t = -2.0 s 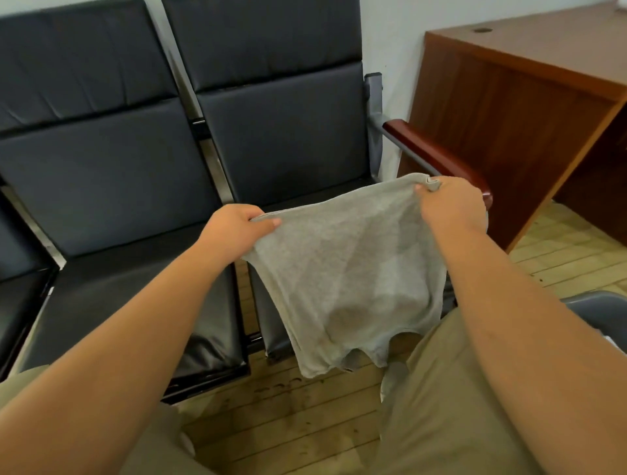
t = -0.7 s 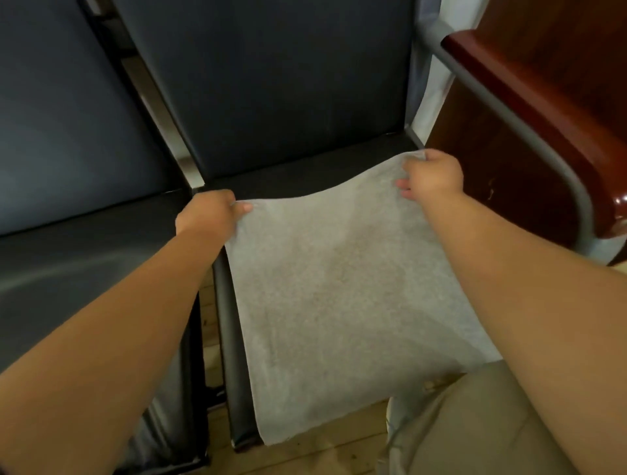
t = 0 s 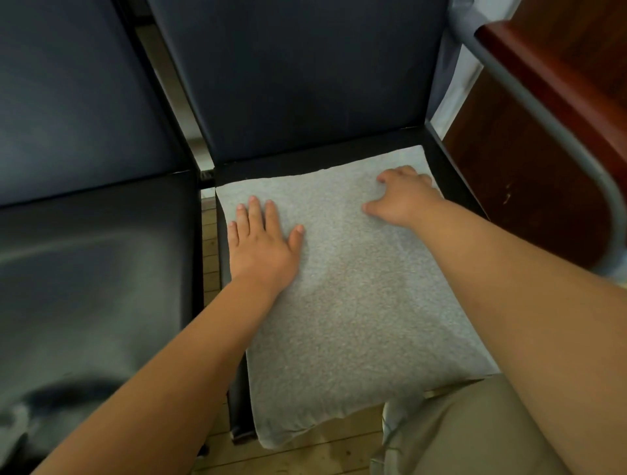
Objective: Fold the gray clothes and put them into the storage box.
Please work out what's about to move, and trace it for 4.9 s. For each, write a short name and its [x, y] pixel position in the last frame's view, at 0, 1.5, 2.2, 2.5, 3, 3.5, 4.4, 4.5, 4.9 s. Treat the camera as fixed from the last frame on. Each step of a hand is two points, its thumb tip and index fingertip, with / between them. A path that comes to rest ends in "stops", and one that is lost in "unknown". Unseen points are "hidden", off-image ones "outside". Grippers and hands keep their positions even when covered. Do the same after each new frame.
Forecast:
gray tank top: [348, 289] [349, 307] [357, 297] [354, 292] [356, 308] [368, 336] [359, 253] [355, 246] [340, 241]
left hand: [297, 225]/[266, 200] [383, 373]/[387, 390] [359, 447]/[338, 413] [365, 456]/[341, 428] outside/[362, 467] [375, 442]/[375, 423] [295, 212]/[306, 204] [273, 189]/[280, 198] [272, 238]/[275, 232]
right hand: [365, 203]/[381, 177] [424, 264]/[414, 268] [444, 416]/[451, 388] [450, 428]/[458, 393] [468, 450]/[467, 411] [506, 384]/[499, 367] [409, 175]/[409, 173] [415, 142]/[413, 146] [402, 180]/[391, 180]

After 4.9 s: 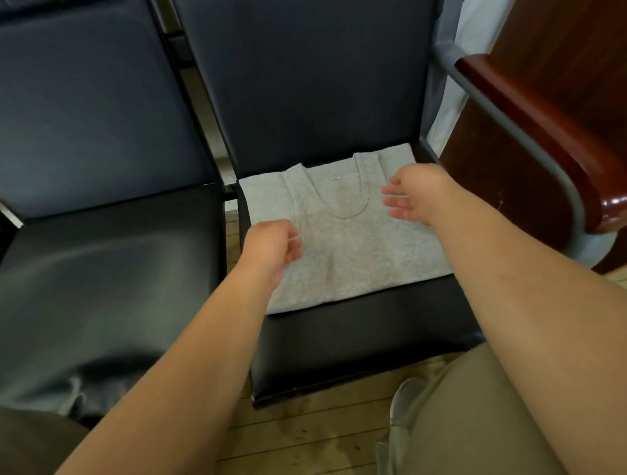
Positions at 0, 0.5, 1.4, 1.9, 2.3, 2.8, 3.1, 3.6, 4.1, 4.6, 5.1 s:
gray tank top: [345, 235] [352, 233] [341, 252] [320, 288] [306, 280] [317, 244] [292, 288] [339, 261] [346, 268] [344, 267] [339, 261]
left hand: [288, 232]/[289, 228] [277, 275]/[273, 269] [277, 326]/[297, 316] [275, 335]/[254, 339] [262, 326]/[251, 331] [252, 334]/[252, 326] [240, 321]/[240, 306] [332, 303]/[320, 275] [317, 334]/[330, 300] [332, 347]/[339, 320] [330, 326]/[334, 324]
right hand: [397, 184]/[388, 184] [437, 235]/[447, 226] [397, 284]/[399, 280] [316, 250]/[324, 259] [245, 232]/[255, 236] [240, 223]/[245, 205] [239, 194]/[247, 202] [336, 201]/[337, 202] [331, 224]/[335, 218] [328, 213]/[337, 214] [332, 195]/[329, 194]

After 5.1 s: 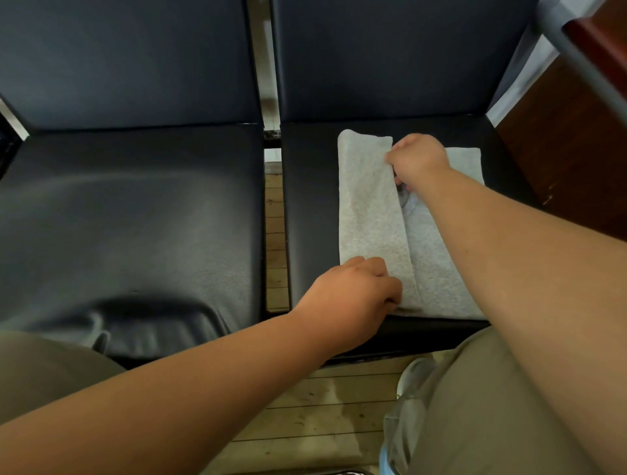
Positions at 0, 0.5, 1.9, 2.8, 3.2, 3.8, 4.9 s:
gray tank top: [407, 230] [409, 233] [368, 218] [335, 205] [331, 208] [331, 216] [338, 216]
left hand: [393, 298]/[396, 296] [397, 300]/[396, 289] [406, 336]/[409, 325] [288, 215]/[273, 235] [280, 226]/[271, 212] [271, 266]/[267, 271] [327, 299]/[327, 248]
right hand: [396, 157]/[390, 156] [412, 162]/[415, 162] [467, 198]/[471, 200] [380, 123]/[371, 111] [365, 141]/[351, 138] [349, 272]/[313, 255] [371, 267]/[372, 274]

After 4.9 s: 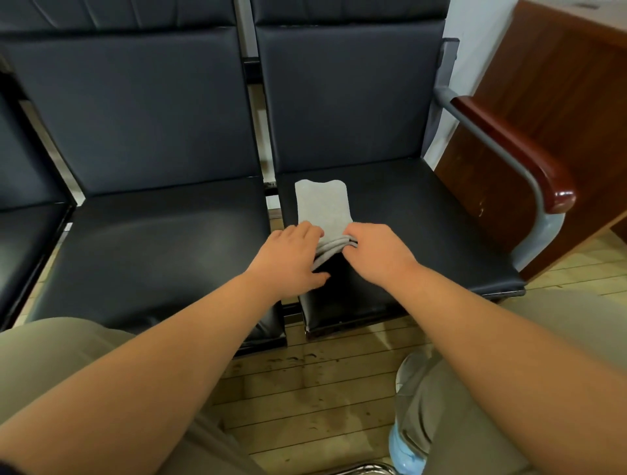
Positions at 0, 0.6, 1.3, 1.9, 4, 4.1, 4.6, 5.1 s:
gray tank top: [324, 217] [337, 249] [330, 251] [334, 236] [620, 426] stops
left hand: [323, 273]/[320, 241] [309, 228]/[315, 226] [309, 247]/[301, 215] [323, 222]/[319, 215] outside/[615, 355] unknown
right hand: [349, 246]/[350, 251] [355, 229]/[358, 230] [341, 226]/[345, 225] [350, 211]/[357, 204] outside outside outside outside

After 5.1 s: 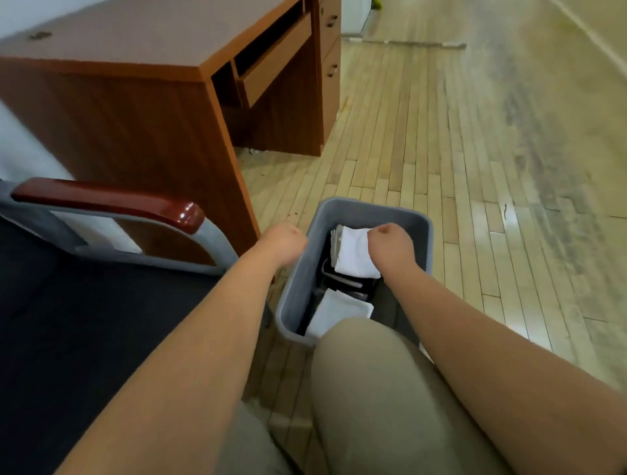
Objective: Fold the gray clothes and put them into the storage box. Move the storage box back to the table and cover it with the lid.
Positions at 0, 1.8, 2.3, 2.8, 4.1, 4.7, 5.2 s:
gray plastic storage box: [358, 274] outside outside outside outside outside outside
right hand: [381, 236]/[378, 242] outside unknown

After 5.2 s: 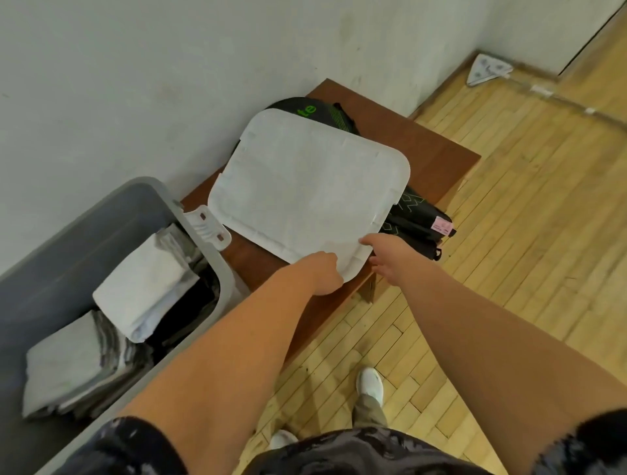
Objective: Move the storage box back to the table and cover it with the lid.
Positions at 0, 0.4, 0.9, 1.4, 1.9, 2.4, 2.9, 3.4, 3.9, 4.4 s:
white plastic box lid: [310, 191] [287, 182] [215, 86] [84, 212] [121, 300] [129, 292] [136, 286] [138, 290] [144, 289] [136, 304]
left hand: [335, 275]/[332, 258] [327, 249]/[320, 227] [165, 108]/[142, 60] outside outside outside outside outside outside [77, 321]/[43, 310]
right hand: [358, 243]/[370, 240] [334, 206]/[333, 205] [200, 81]/[202, 83] [24, 261]/[9, 246] [50, 420]/[40, 384] [56, 405]/[50, 372] [40, 404]/[49, 353] [42, 403]/[51, 348] [39, 404]/[47, 349] [160, 230]/[173, 206]

